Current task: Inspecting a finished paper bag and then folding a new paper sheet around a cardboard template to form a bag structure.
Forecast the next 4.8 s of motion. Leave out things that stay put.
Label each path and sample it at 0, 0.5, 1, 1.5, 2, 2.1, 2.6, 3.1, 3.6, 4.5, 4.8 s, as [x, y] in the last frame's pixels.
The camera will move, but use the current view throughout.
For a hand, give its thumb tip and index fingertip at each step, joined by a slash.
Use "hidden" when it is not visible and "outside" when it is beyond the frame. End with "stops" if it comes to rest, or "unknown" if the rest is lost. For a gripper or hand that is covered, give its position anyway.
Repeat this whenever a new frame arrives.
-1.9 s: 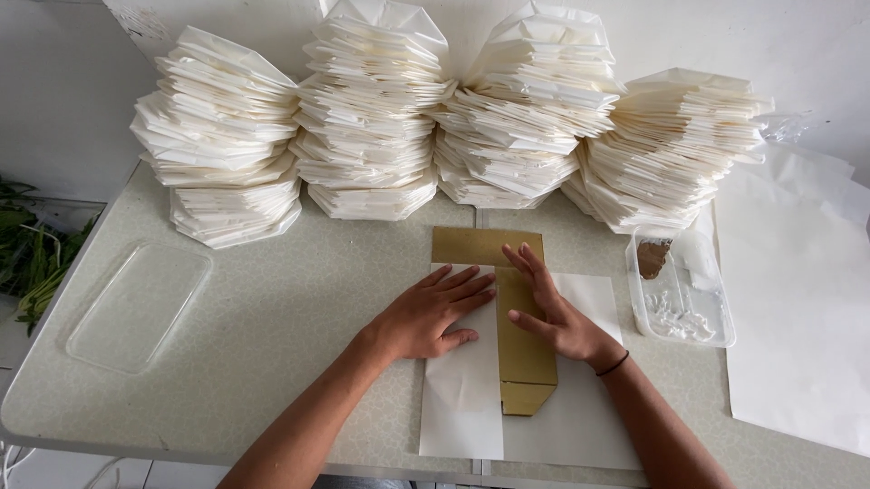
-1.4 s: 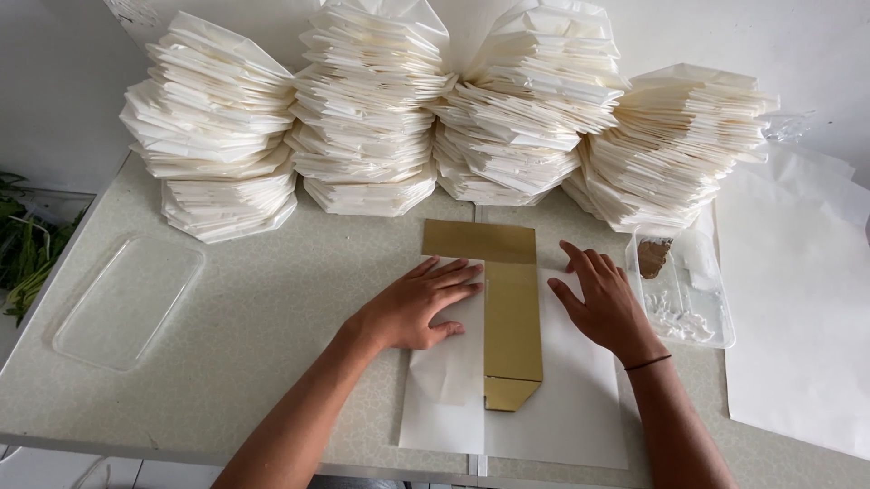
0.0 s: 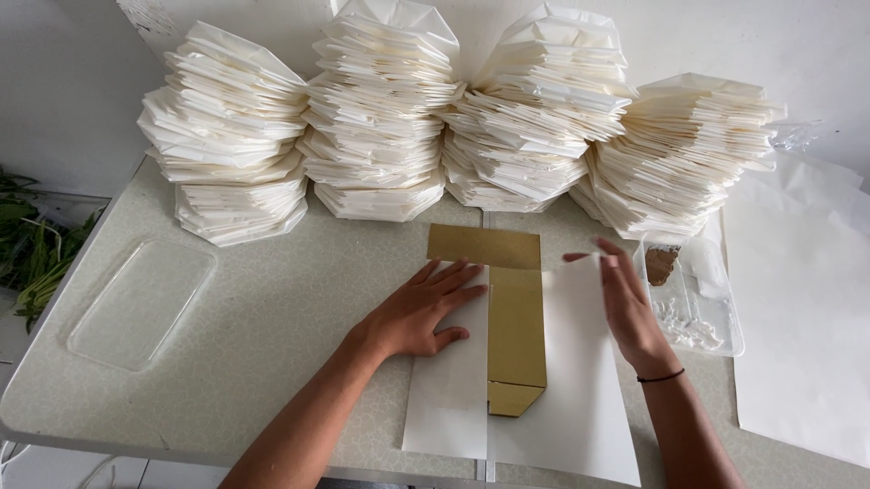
left hand: [467, 334]/[486, 290] [469, 336]/[472, 277] [469, 334]/[472, 276] [469, 334]/[471, 275] [467, 335]/[468, 271] [469, 335]/[468, 269] [476, 341]/[475, 273] stops
right hand: [614, 261]/[598, 240] [685, 271]/[725, 259] [645, 314]/[681, 339] [644, 311]/[667, 333] [660, 302]/[690, 283] [694, 274]/[684, 259] [535, 310]/[506, 282] [499, 305]/[486, 276] [502, 301]/[488, 276] [522, 293]/[491, 302] [509, 292]/[489, 277]

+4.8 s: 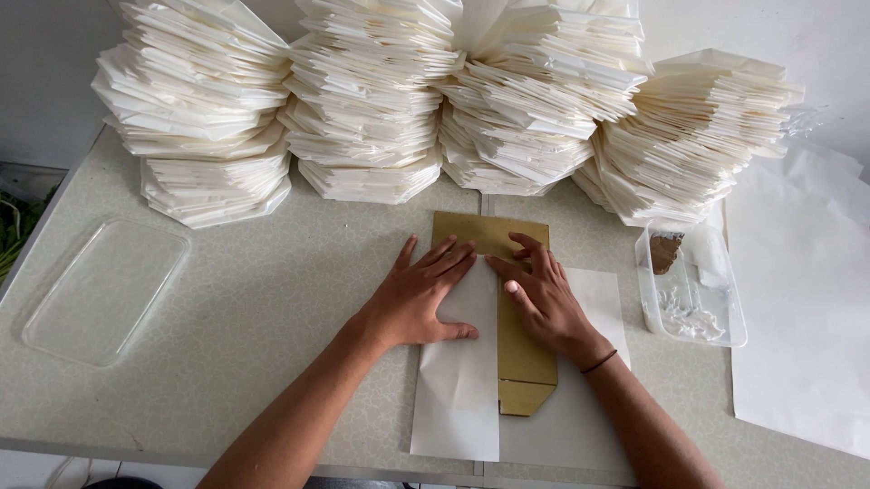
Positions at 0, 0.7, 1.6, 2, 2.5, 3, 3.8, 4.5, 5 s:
left hand: [477, 336]/[476, 255] [477, 335]/[478, 254] [480, 336]/[474, 256] [481, 336]/[475, 256] [479, 336]/[475, 256] [477, 338]/[475, 255] [476, 336]/[476, 254] [480, 334]/[474, 256] [468, 298]/[475, 255]
right hand: [511, 283]/[488, 266] [527, 287]/[489, 304] [526, 311]/[487, 317] [520, 322]/[488, 329] [513, 322]/[482, 315] [514, 300]/[488, 296] [515, 301]/[488, 287] [509, 370]/[486, 352] [511, 374]/[486, 346]

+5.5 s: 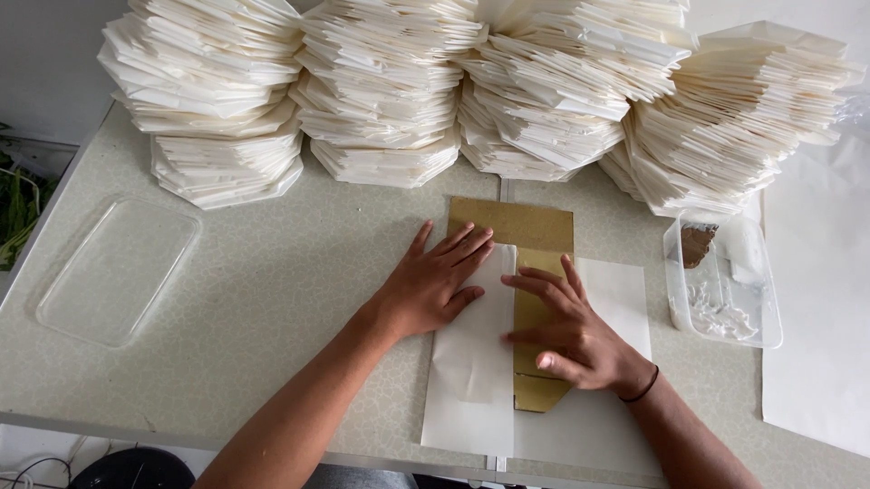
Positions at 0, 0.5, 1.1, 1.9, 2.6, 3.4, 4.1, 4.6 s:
right hand: [535, 366]/[502, 348] [532, 373]/[504, 356] [529, 351]/[508, 333] [529, 364]/[506, 350] [526, 337]/[504, 314] [530, 310]/[503, 288] [519, 279]/[501, 254] [518, 307]/[503, 297]

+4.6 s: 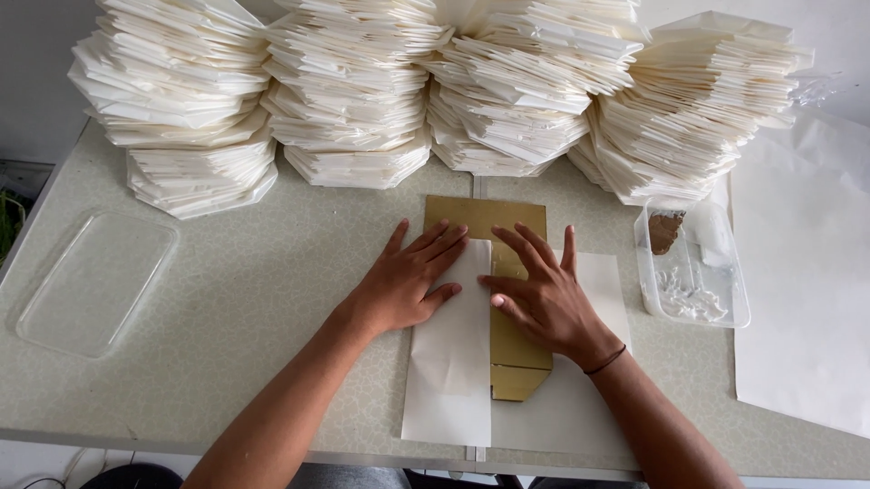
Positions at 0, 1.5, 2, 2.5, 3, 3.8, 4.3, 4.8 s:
right hand: [491, 300]/[479, 291] [492, 341]/[484, 329] [495, 350]/[474, 319] [499, 346]/[481, 328] [497, 370]/[488, 354] [642, 277]/[701, 311] [643, 275]/[699, 329] [642, 280]/[704, 292]

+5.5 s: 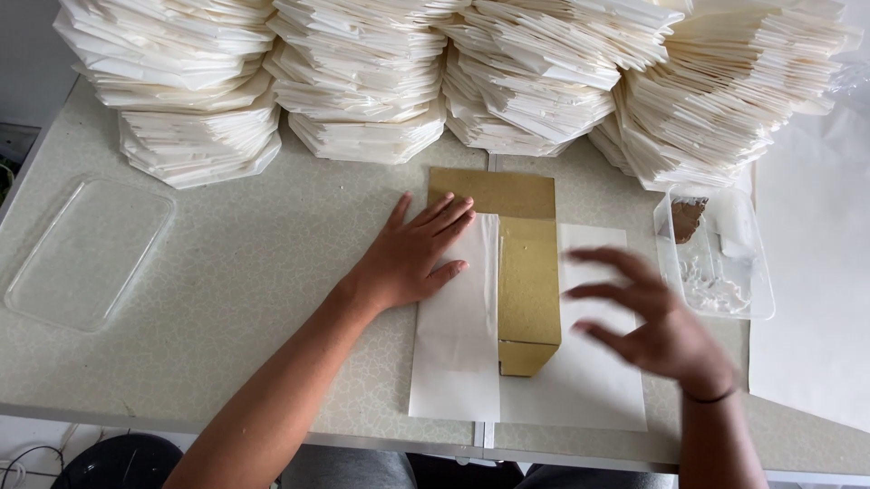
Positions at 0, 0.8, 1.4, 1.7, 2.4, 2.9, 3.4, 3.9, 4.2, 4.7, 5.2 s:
right hand: [574, 328]/[567, 302] [499, 391]/[490, 366] [499, 358]/[487, 347] [527, 370]/[488, 368] [505, 421]/[483, 393] [494, 391]/[485, 358] [509, 421]/[481, 390] [494, 443]/[492, 407] [497, 404]/[481, 362] [502, 448]/[480, 415] [499, 363]/[481, 309]

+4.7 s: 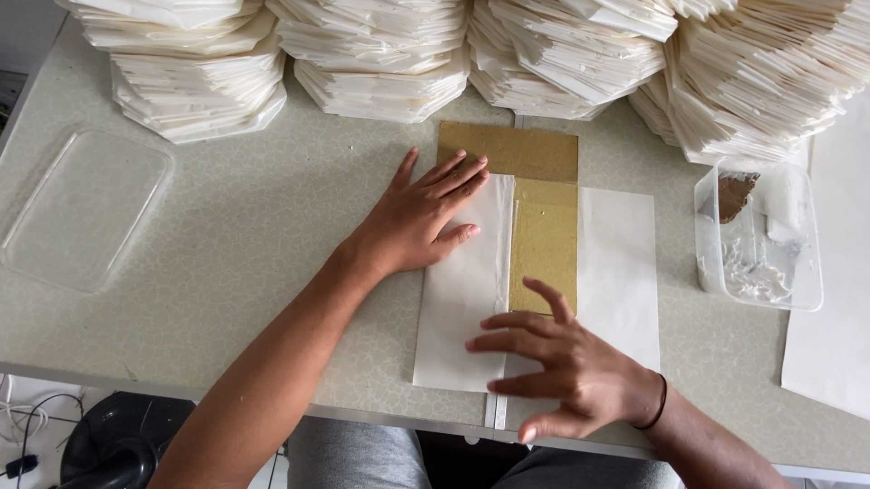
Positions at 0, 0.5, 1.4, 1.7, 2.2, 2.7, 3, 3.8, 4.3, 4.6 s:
white paper sheet: [502, 285] [502, 285] [502, 285] [502, 285] [502, 285] [502, 285] [502, 285] [506, 294] [507, 306] [512, 303]
left hand: [476, 231]/[487, 169] [478, 229]/[487, 172] [475, 229]/[488, 169] [476, 230]/[487, 171] [478, 230]/[488, 170] [477, 231]/[488, 170] [477, 230]/[485, 173] [480, 227]/[493, 178] [494, 236]/[502, 186] [496, 240]/[505, 187]
right hand: [516, 437]/[492, 399] [516, 346]/[497, 286] [501, 418]/[493, 362] [501, 448]/[493, 385] [515, 416]/[504, 361] [515, 455]/[497, 409] [628, 235]/[628, 196] [728, 201]/[660, 167] [621, 231]/[628, 166] [638, 221]/[634, 168]

